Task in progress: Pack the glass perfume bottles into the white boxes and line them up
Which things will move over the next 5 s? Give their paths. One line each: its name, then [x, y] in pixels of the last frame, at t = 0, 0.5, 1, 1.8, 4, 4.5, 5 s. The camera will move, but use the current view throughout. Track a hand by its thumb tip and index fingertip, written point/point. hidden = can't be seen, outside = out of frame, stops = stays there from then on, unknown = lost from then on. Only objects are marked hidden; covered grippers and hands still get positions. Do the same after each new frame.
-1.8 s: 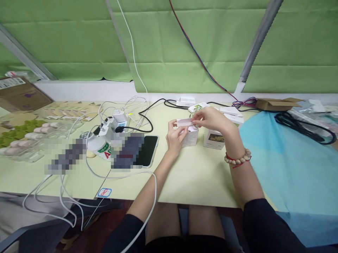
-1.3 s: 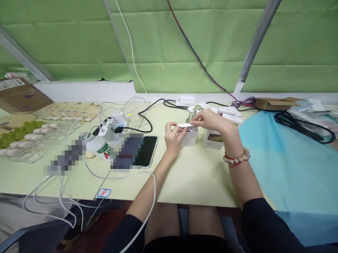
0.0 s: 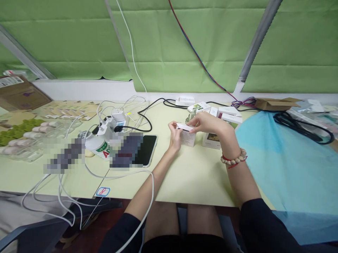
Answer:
white box with red picture: [187, 135] [187, 135] [186, 135] [186, 135] [184, 154] [184, 155] [198, 152]
left hand: [180, 129]/[176, 125] [180, 128]/[175, 124] [179, 132]/[179, 120] [180, 128]/[181, 119] [61, 154]/[68, 153] [64, 156]/[72, 152] [181, 124]/[188, 131]
right hand: [191, 132]/[188, 130] [192, 127]/[188, 130] [191, 132]/[185, 129] [190, 133]/[184, 126] [197, 150]/[181, 143] [193, 155]/[187, 150] [213, 150]/[205, 149]

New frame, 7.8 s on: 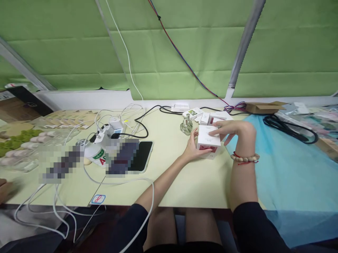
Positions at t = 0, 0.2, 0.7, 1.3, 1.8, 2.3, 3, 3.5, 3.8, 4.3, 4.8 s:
white box with red picture: [209, 146] [205, 146] [195, 148] [175, 135] [165, 128] [165, 128] [164, 125] stops
white box with olive picture: [209, 132] [206, 132] [194, 134] [170, 125] [158, 123] [158, 123] [156, 121] stops
white box with green picture: [218, 127] [218, 127] [218, 127] [218, 127] [218, 127] [219, 129] [212, 129] [206, 129] [205, 131] stops
small white box: [205, 119] [205, 119] [205, 119] [205, 119] [205, 119] [205, 119] [205, 119] [198, 123] [198, 125] [198, 126] [197, 128]
left hand: [212, 151]/[197, 128] [208, 152]/[194, 127] [196, 153]/[194, 128] [176, 135]/[167, 120] [171, 132]/[149, 122] [171, 139]/[150, 126] [171, 136]/[150, 126] [171, 135]/[150, 126] stops
right hand: [208, 137]/[210, 131] [204, 137]/[209, 135] [191, 139]/[197, 137] [185, 151]/[186, 131] [215, 121]/[215, 111] [225, 127]/[223, 120] [221, 130]/[214, 125] [217, 124]/[210, 123] [201, 130]/[202, 114] [200, 131]/[201, 118] [202, 133]/[202, 120]

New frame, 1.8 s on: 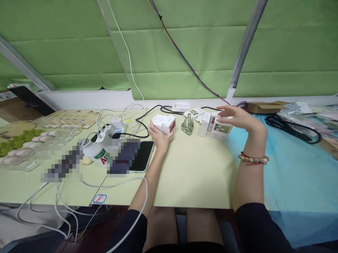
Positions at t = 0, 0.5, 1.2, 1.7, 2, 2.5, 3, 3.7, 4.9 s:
white box with red picture: [166, 127] [167, 127] [166, 124] [165, 125] [165, 125] [165, 125] [164, 124] [164, 122] [159, 121]
white box with olive picture: [159, 122] [159, 123] [157, 121] [157, 121] [157, 121] [157, 121] [157, 120] [155, 119] [150, 118]
white box with green picture: [221, 130] [222, 129] [215, 130] [210, 129] [208, 131] [208, 131] [207, 133] [200, 142] [185, 139]
small white box: [204, 124] [204, 124] [204, 124] [200, 123] [201, 125] [201, 126] [200, 128] [191, 137] [180, 132]
left hand: [172, 132]/[151, 122] [173, 139]/[151, 126] [172, 136]/[152, 126] [172, 135]/[151, 126] [171, 135]/[151, 126] [171, 135]/[152, 126] [171, 133]/[152, 127] [169, 133]/[151, 126] [189, 138]/[182, 125]
right hand: [217, 121]/[216, 110] [227, 127]/[225, 120] [222, 130]/[216, 124] [218, 124]/[212, 122] [203, 130]/[203, 114] [201, 131]/[202, 117] [203, 133]/[204, 119] [195, 140]/[190, 129] [180, 134]/[178, 126]

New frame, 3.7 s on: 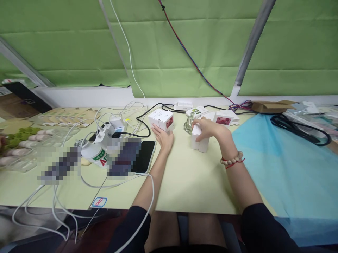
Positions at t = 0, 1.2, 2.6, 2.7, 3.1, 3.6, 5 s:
white box with red picture: [166, 122] [161, 115] stops
white box with green picture: [204, 142] [188, 139] [175, 126] stops
small white box: [195, 138] [183, 132] [167, 122] [166, 122] [168, 120] stops
left hand: [170, 133]/[152, 125] [192, 138]/[185, 124] [179, 133]/[158, 122] [179, 132]/[157, 120] [177, 129]/[164, 115] [168, 123]/[165, 117] [162, 123]/[163, 116]
right hand: [199, 141]/[193, 129] [183, 134]/[180, 126] [213, 121]/[216, 112] [214, 120]/[217, 112] [211, 117]/[212, 109] stops

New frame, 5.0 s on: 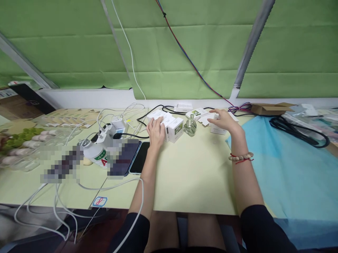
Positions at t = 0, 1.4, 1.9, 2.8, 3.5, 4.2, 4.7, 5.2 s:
left hand: [162, 124]/[163, 118] [179, 127]/[170, 119] [179, 128]/[170, 119] [179, 135]/[158, 124] [175, 132]/[157, 122] [188, 136]/[192, 131] [189, 136]/[192, 136] [196, 139]/[195, 132]
right hand: [208, 120]/[209, 112] [211, 119]/[211, 112] [212, 118]/[212, 111] [212, 120]/[213, 112] [221, 124]/[224, 115] [217, 120]/[221, 109] [219, 126]/[220, 117] [213, 129]/[211, 120]

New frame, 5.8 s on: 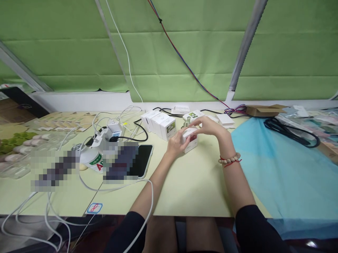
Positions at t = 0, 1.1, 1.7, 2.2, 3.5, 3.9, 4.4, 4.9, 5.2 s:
white box with red picture: [190, 140] [170, 131] [168, 135] stops
flat white carton: [226, 120] [226, 120] [225, 120] [219, 104] [187, 149] [190, 148] [190, 148] [188, 148] [186, 146]
left hand: [189, 138]/[186, 128] [175, 132]/[174, 128] [181, 136]/[184, 132] [193, 138]/[188, 126] [181, 139]/[184, 134] [195, 151]/[187, 132] [195, 150]/[182, 133] stops

